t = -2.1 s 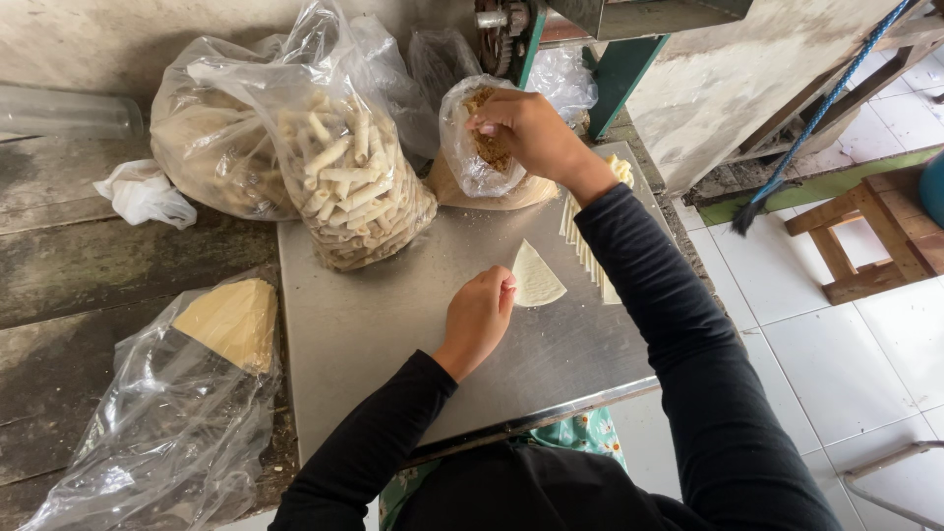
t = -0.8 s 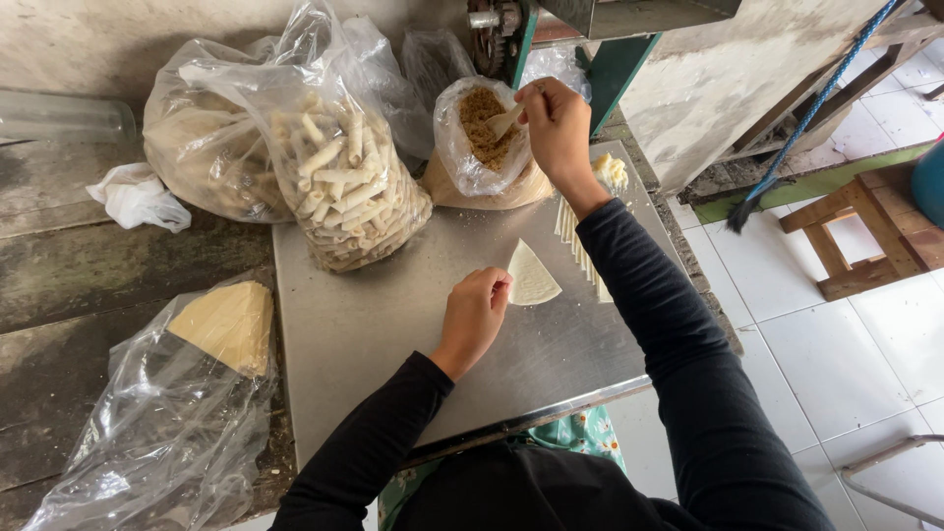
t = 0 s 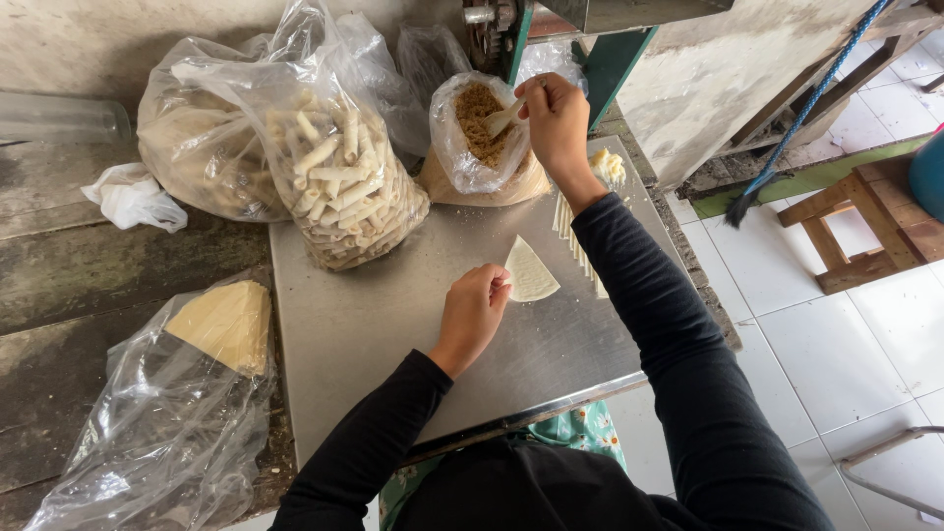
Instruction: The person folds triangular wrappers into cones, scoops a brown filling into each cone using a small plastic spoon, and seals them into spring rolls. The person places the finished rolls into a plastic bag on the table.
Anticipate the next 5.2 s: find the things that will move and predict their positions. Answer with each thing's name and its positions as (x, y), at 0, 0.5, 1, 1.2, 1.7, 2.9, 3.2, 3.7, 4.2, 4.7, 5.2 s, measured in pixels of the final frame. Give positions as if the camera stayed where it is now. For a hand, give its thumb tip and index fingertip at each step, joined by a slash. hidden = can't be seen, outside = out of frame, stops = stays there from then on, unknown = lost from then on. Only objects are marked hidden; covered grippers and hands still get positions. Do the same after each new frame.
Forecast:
small plastic spoon: (503, 118) (536, 125) (547, 271) (536, 280) (544, 293) (552, 293) (567, 286) (551, 142) (501, 113) (554, 236) (543, 295)
right hand: (536, 83)/(522, 96) (593, 107)/(573, 112) (591, 255)/(574, 258) (573, 283)/(563, 281) (576, 305)/(561, 297) (588, 311)/(577, 304) (592, 299)/(583, 292) (592, 158)/(581, 151) (538, 84)/(521, 93) (609, 214)/(588, 221) (581, 318)/(565, 306)

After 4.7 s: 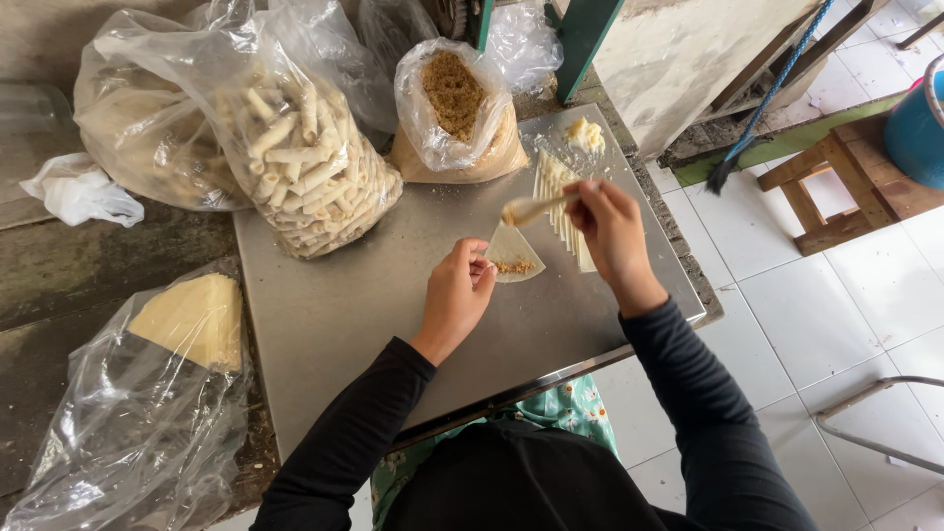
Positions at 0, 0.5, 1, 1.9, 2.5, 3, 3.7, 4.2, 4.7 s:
small plastic spoon: (534, 208) (525, 270) (516, 103) (453, 98) stops
left hand: (495, 267)/(485, 247) (493, 266)/(484, 246) (487, 264)/(487, 246) (501, 268)/(500, 249) (504, 267)/(501, 265) (505, 277)/(507, 268) (504, 257)/(496, 253) (497, 260)/(495, 264) (505, 249)/(498, 249)
right hand: (589, 183)/(568, 191) (563, 292)/(547, 280) (550, 144)/(540, 122) (539, 267)/(547, 263) (523, 267)/(524, 254) (520, 275)/(514, 260) (510, 257)/(516, 253) (522, 266)/(524, 259) (515, 248)/(519, 245)

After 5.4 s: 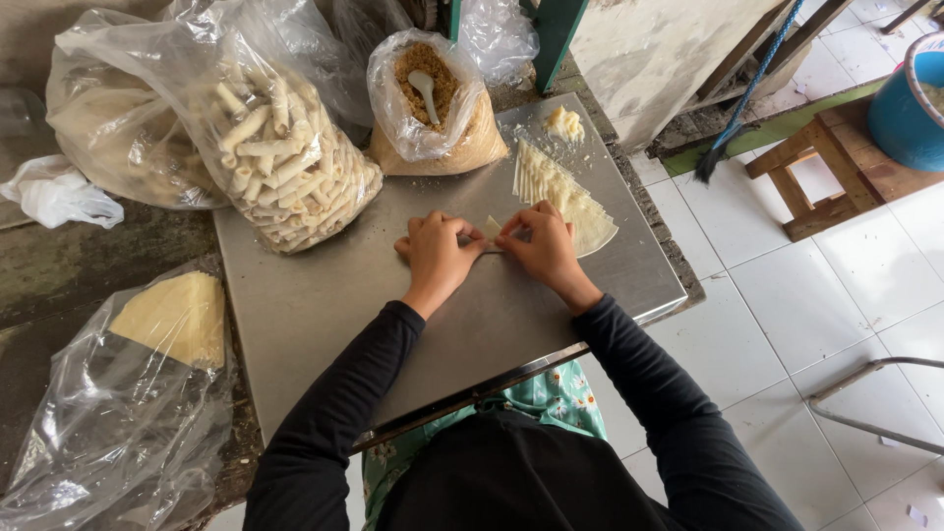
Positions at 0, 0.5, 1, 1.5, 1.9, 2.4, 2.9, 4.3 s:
triangular spring roll wrapper: (491, 239) (491, 245) (486, 230) (496, 216) hidden hidden hidden hidden
triangular spring roll wrapper: (592, 226) (592, 226) (592, 226) (592, 226) (592, 226) (592, 226) (575, 228) (530, 162)
left hand: (484, 248)/(475, 246) (480, 252)/(478, 252) (470, 217)/(471, 203) (498, 216)/(486, 219) (287, 154)/(276, 154) (295, 5)/(273, 16) (564, 258)/(567, 224) (500, 244)/(490, 224)
right hand: (499, 241)/(506, 237) (504, 247)/(504, 242) (490, 212)/(499, 198) (549, 194)/(554, 190) (600, 239)/(601, 229) (594, 255)/(596, 238) (582, 231)/(583, 229) (530, 184)/(527, 176)

